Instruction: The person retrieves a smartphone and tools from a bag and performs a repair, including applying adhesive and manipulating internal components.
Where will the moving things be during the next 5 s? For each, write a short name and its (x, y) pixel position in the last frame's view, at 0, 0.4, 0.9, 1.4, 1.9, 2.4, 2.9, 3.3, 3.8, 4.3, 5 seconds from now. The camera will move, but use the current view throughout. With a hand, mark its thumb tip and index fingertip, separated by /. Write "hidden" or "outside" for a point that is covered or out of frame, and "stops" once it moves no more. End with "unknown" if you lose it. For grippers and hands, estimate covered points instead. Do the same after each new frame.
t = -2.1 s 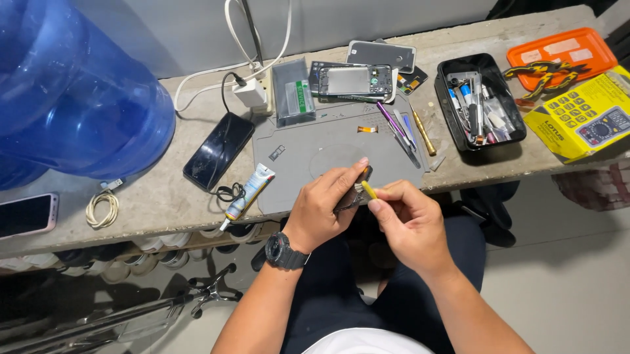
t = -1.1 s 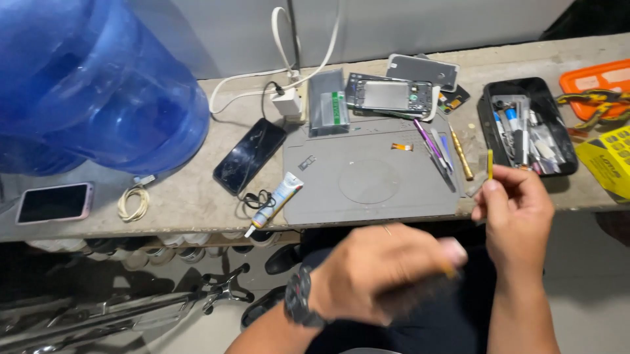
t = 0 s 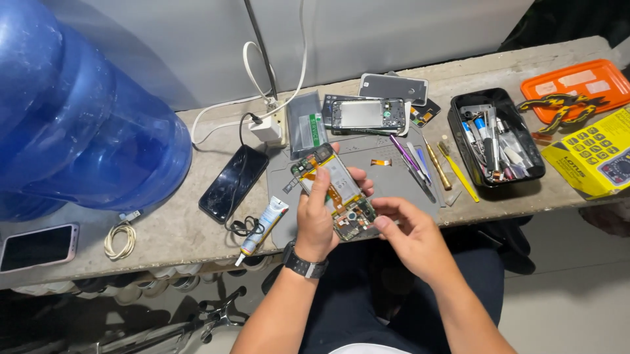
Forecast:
opened smartphone with exposed battery: (334, 193) (356, 206) (374, 201) (383, 188) (394, 190) (379, 186) (372, 187) (348, 192) (360, 205) (362, 206) (365, 212)
left hand: (321, 164)/(354, 158) (354, 185)/(367, 165) (346, 185)/(371, 173) (373, 186)/(375, 186) (382, 194)/(382, 185) (337, 205)/(387, 215) (354, 204)/(351, 200) (334, 195)/(326, 198) (349, 204)/(338, 204) (352, 207)/(341, 202) (354, 207)/(346, 205)
right hand: (379, 216)/(372, 201) (365, 205)/(354, 196) (380, 196)/(370, 190) (385, 190)/(380, 182) (397, 200)/(391, 183) (378, 194)/(381, 183) (372, 199)/(382, 185) (388, 195)/(388, 178) (405, 182)/(403, 167) (412, 189)/(406, 172) (413, 194)/(404, 182)

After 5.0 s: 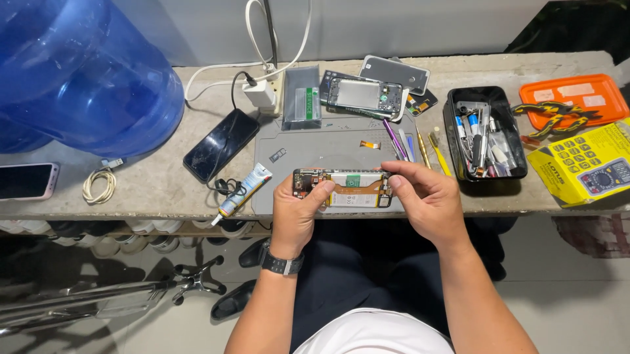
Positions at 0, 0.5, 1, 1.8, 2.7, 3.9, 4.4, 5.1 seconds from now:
opened smartphone with exposed battery: (343, 188) (347, 181) (335, 175) (330, 173) (335, 173) (331, 171) (332, 172) (336, 170)
left hand: (334, 183)/(325, 180) (323, 160)/(327, 164) (373, 185)/(361, 174) (366, 186)/(353, 173) (373, 191)/(363, 178) (361, 192)/(329, 162) (363, 194)/(330, 167) (362, 192)/(345, 170)
right hand: (391, 176)/(385, 163) (389, 175)/(388, 163) (381, 180)/(382, 171) (374, 185)/(374, 173) (380, 184)/(380, 175) (372, 189)/(375, 178) stops

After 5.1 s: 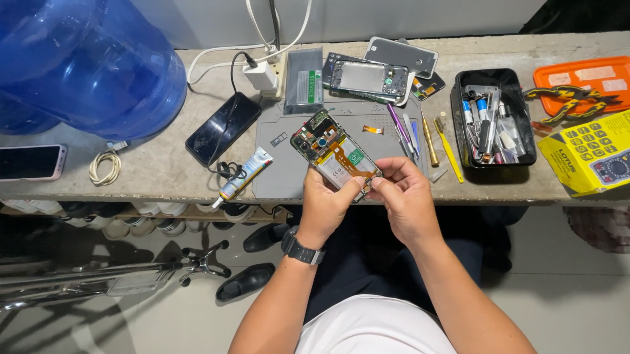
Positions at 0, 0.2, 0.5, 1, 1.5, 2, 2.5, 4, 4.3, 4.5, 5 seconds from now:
opened smartphone with exposed battery: (336, 156) (337, 157) (336, 157) (339, 156) (337, 157) (311, 184) (305, 182) (322, 162) (324, 164) (323, 164) (323, 159)
left hand: (361, 179)/(344, 157) (363, 180)/(348, 157) (360, 181)/(347, 158) (363, 180)/(347, 159) (360, 177)/(344, 160) (310, 176)/(327, 131) (291, 159)/(321, 136) (316, 151)/(327, 138) stops
right hand: (373, 179)/(378, 164) (372, 180)/(378, 165) (371, 180)/(377, 167) (376, 177)/(380, 166) (372, 180)/(378, 166) (347, 204)/(345, 190) (407, 167)/(405, 162) (364, 187)/(360, 184) stops

